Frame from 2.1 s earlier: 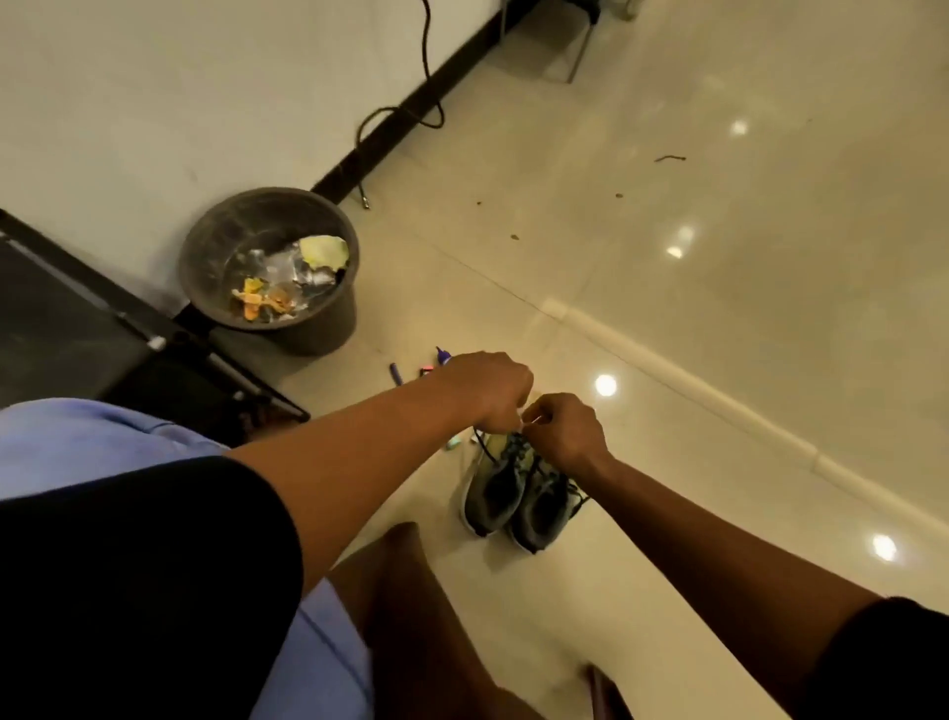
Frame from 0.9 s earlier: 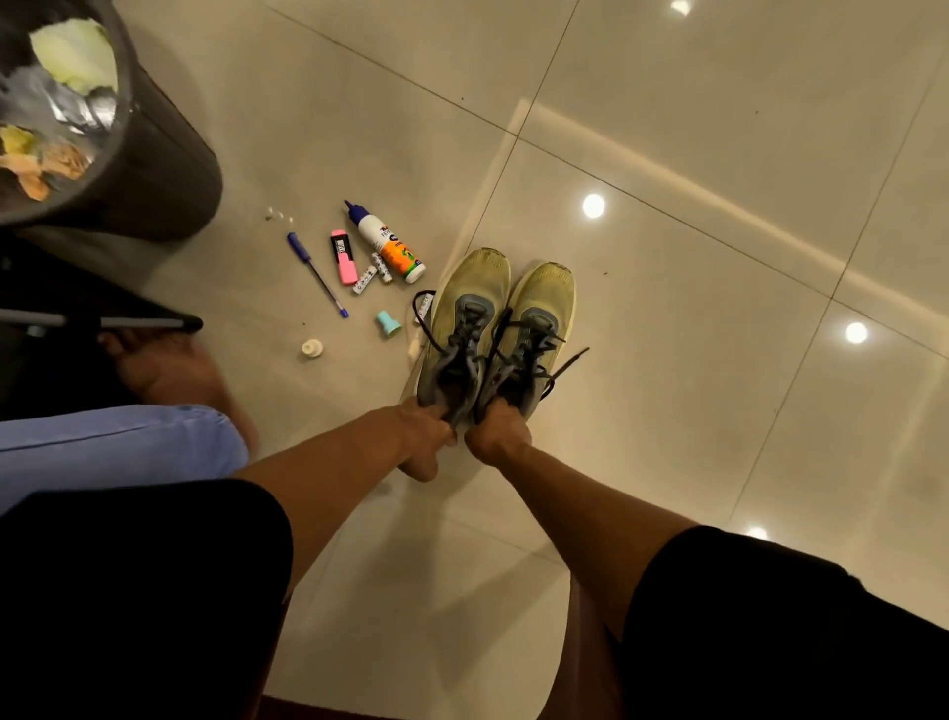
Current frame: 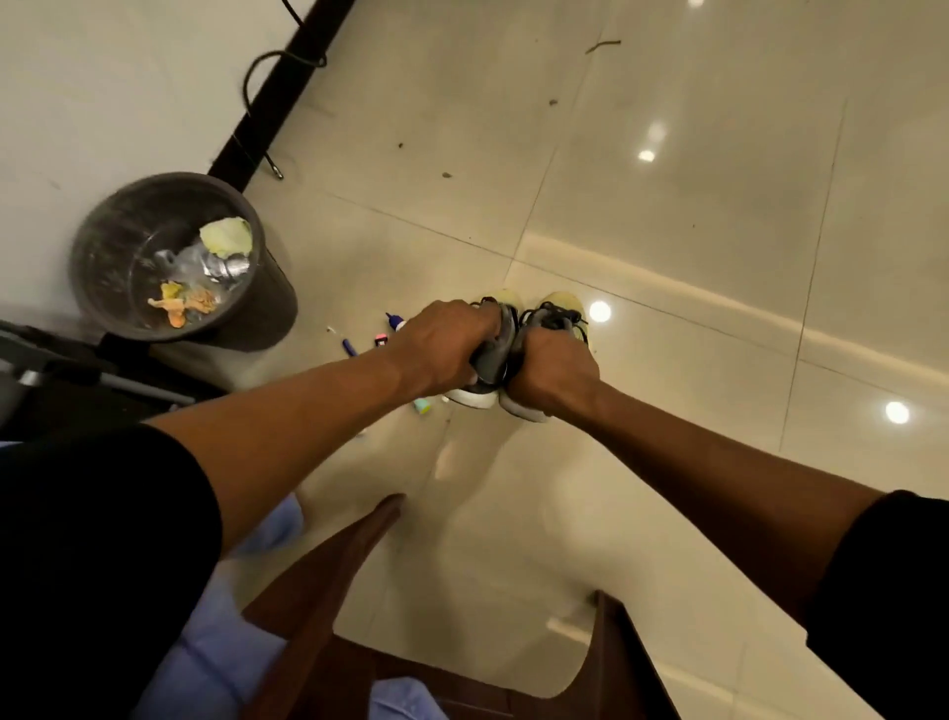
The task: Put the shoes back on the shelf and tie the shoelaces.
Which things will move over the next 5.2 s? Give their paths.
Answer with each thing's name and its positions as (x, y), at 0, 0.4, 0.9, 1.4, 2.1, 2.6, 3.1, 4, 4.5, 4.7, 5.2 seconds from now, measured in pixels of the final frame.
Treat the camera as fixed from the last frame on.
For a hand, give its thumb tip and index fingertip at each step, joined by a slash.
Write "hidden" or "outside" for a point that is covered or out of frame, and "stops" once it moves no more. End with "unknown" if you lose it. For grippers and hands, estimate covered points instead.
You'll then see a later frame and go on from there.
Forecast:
yellow and grey sneaker: (485, 350) (284, 201) hidden outside outside outside stops
yellow and grey sneaker: (546, 350) (395, 179) outside outside outside outside stops
left hand: (474, 373)/(488, 328) (279, 257)/(280, 167) unknown
right hand: (515, 370)/(517, 357) (350, 218)/(348, 179) unknown

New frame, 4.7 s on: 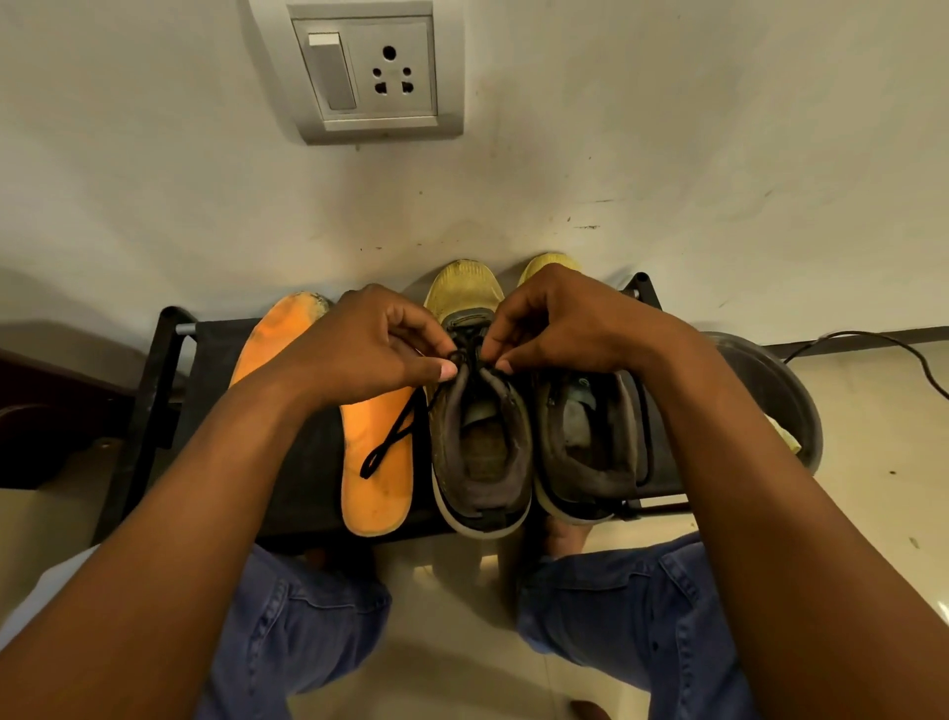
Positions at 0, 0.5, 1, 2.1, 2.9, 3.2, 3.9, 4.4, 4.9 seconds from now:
left hand: (452, 372)/(457, 356) (446, 371)/(450, 355) (439, 364)/(442, 354) (427, 385)/(429, 379) (419, 322)/(425, 330) (424, 319)/(425, 325) (483, 398)/(461, 314) (450, 371)/(433, 299) (437, 375)/(426, 322)
right hand: (502, 364)/(486, 353) (491, 360)/(478, 357) (490, 345)/(476, 346) (504, 362)/(499, 362) (505, 304)/(499, 310) (499, 302)/(497, 309) (481, 392)/(477, 320) (479, 360)/(483, 293) (495, 358)/(494, 308)

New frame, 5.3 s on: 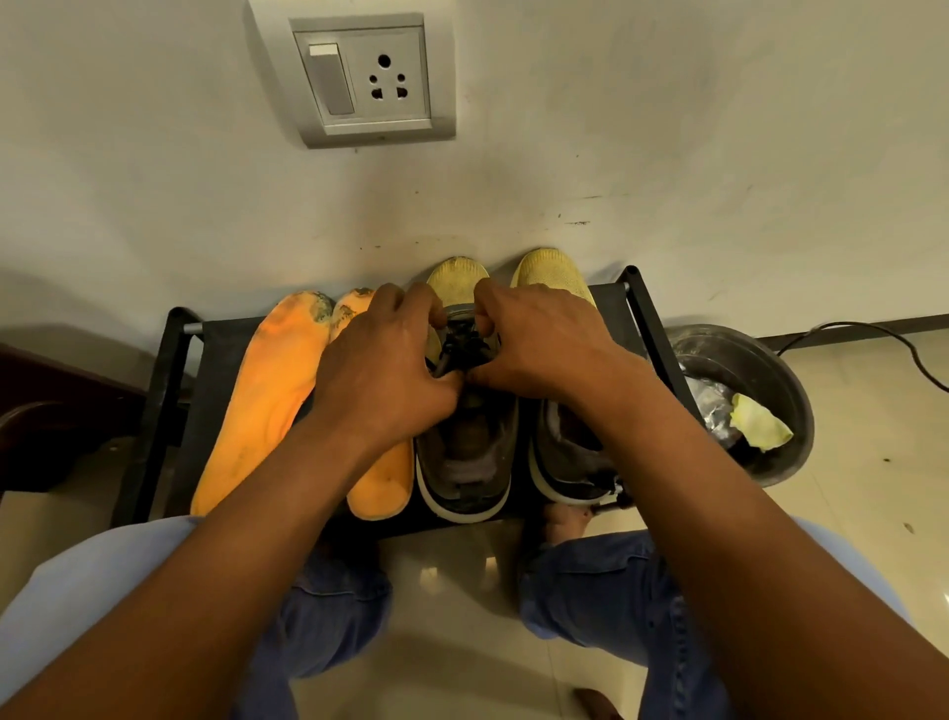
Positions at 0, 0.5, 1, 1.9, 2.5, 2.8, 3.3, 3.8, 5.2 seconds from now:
black shoelace: (463, 344) (443, 354) (442, 354) (459, 340) (461, 345) (460, 348) (449, 340) (440, 312) (449, 322)
left hand: (464, 379)/(442, 322) (436, 371)/(445, 340) (431, 370)/(436, 353) (425, 371)/(437, 356) (439, 383)/(437, 341) (411, 374)/(427, 362) (428, 334)/(428, 311) (418, 262)/(435, 213) (449, 297)/(449, 295)
right hand: (467, 366)/(485, 319) (461, 394)/(440, 330) (460, 355)/(475, 354) (485, 348)/(486, 337) (477, 372)/(499, 332) (531, 345)/(518, 339) (481, 316)/(468, 299) (430, 299)/(423, 298) (463, 284)/(466, 279)

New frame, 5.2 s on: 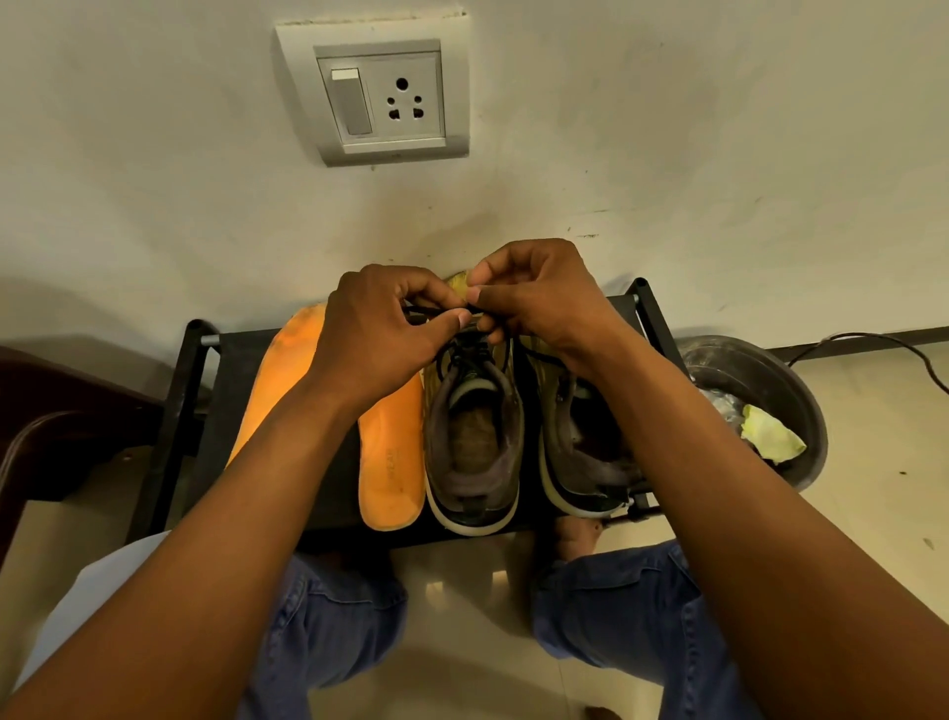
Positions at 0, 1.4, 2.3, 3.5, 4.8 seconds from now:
black shoelace: (464, 334) (452, 339) (447, 324) (462, 329) (478, 362)
left hand: (464, 309)/(464, 308) (439, 310)/(452, 310) (433, 305)/(444, 312) (438, 310)/(444, 320) (438, 386)/(450, 371)
right hand: (478, 297)/(481, 292) (458, 336)/(456, 316) (459, 297)/(464, 288) (476, 328)/(473, 307) (536, 380)/(527, 357)

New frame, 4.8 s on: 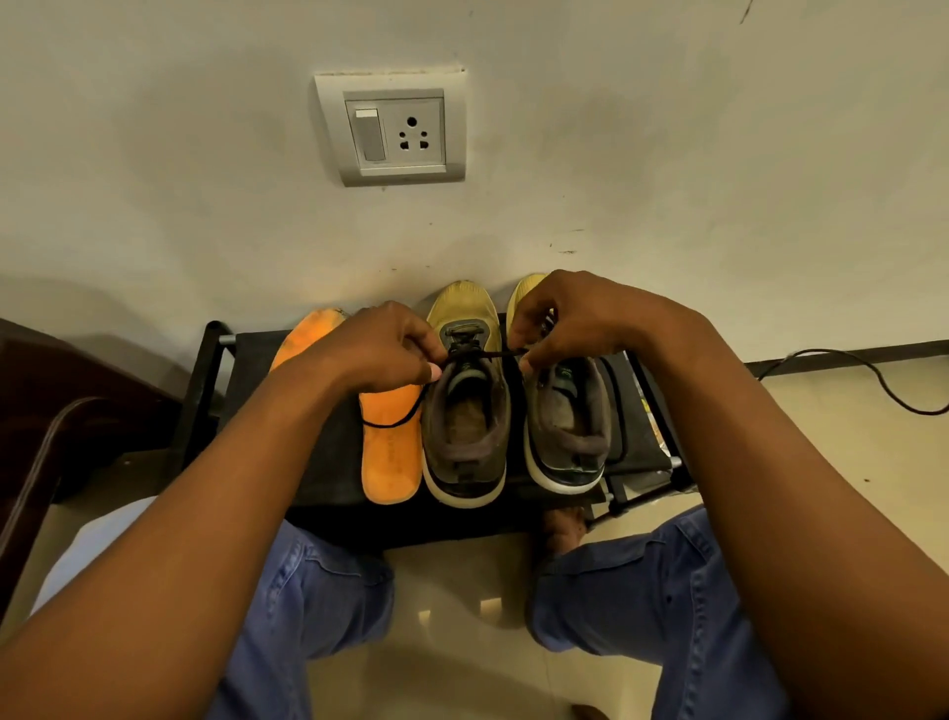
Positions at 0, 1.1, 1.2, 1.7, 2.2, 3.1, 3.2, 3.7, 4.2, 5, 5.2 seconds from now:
black shoelace: (469, 353) (463, 342) (456, 339) (460, 331) (458, 328) (456, 326) (457, 327) (459, 320) (460, 328) stops
left hand: (433, 374)/(444, 362) (434, 314)/(418, 352) (436, 299)/(431, 325) (450, 302)/(444, 308) (449, 316)/(445, 295) (450, 329)/(442, 292) (450, 338)/(443, 294) (463, 327)/(445, 287) (456, 328)/(441, 293) (446, 315)/(440, 276) (456, 307)/(442, 290)
right hand: (519, 368)/(512, 349) (470, 294)/(482, 322) (469, 286)/(470, 310) (460, 294)/(462, 302) (464, 314)/(461, 298) (461, 331)/(460, 289) (465, 335)/(460, 289) (464, 326)/(462, 281) (465, 327)/(471, 302) (458, 323)/(466, 320) (456, 323)/(466, 307)

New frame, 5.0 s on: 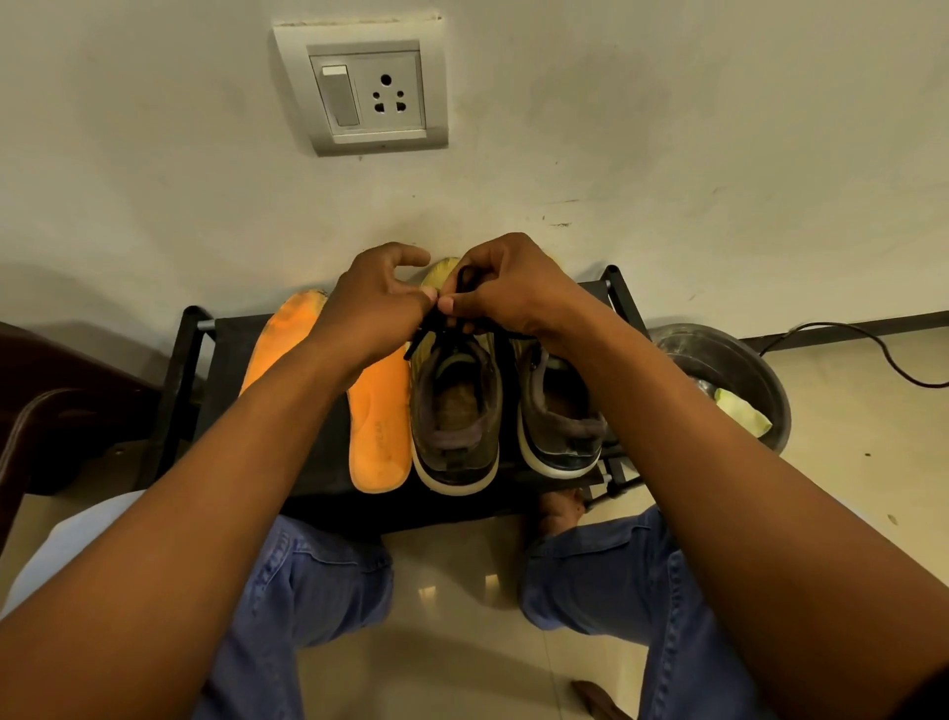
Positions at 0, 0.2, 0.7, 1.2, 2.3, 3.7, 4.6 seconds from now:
black shoelace: (446, 316) (445, 309) (449, 313) (452, 311) (449, 310) (455, 331) (467, 349)
left hand: (433, 295)/(427, 254) (443, 287)/(428, 269) (442, 291)/(438, 295) (451, 313)/(443, 304) (445, 307)/(432, 295) (411, 329)/(398, 332) (498, 295)/(504, 281)
right hand: (446, 303)/(455, 301) (444, 303)/(454, 286) (447, 301)/(453, 300) (458, 303)/(459, 290) (458, 306)/(458, 302) (492, 330)/(492, 320) (557, 279)/(550, 276)

